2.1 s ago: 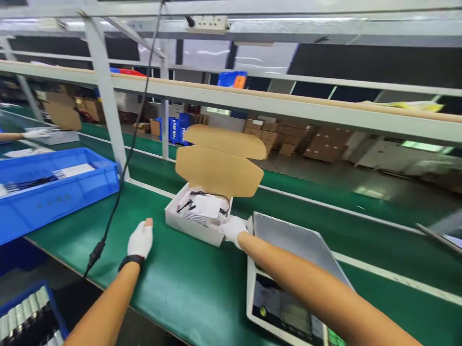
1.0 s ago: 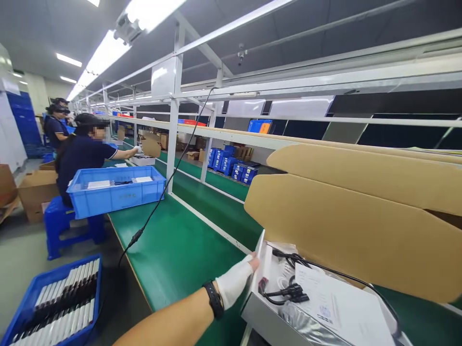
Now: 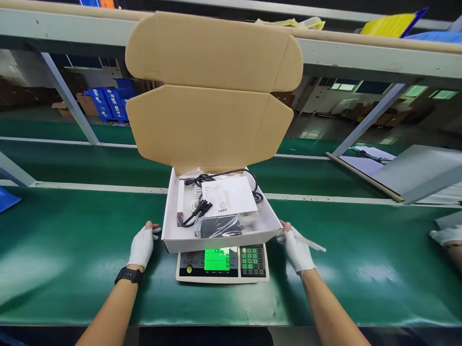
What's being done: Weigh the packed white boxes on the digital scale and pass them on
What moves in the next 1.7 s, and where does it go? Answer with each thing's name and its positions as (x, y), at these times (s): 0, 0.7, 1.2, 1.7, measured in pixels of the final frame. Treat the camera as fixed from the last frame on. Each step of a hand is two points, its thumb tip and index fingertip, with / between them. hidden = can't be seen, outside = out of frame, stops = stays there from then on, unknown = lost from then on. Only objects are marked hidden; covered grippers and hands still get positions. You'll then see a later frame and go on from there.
thin white stick tool: (303, 240) (282, 170) hidden hidden
left hand: (151, 220)/(158, 227) (139, 204)/(148, 211) (150, 149)/(163, 162) (149, 149)/(161, 167)
right hand: (285, 221)/(276, 223) (246, 159)/(245, 168) (164, 166)/(169, 169) (166, 165)/(173, 169)

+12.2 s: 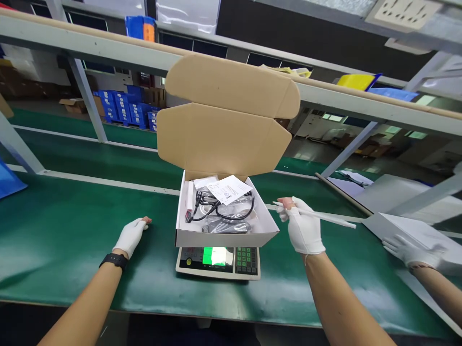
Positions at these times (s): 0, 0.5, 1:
left hand: (146, 217)/(150, 219) (166, 165)/(172, 171) (169, 150)/(175, 165)
right hand: (285, 196)/(277, 202) (188, 166)/(190, 170) (180, 167)/(184, 172)

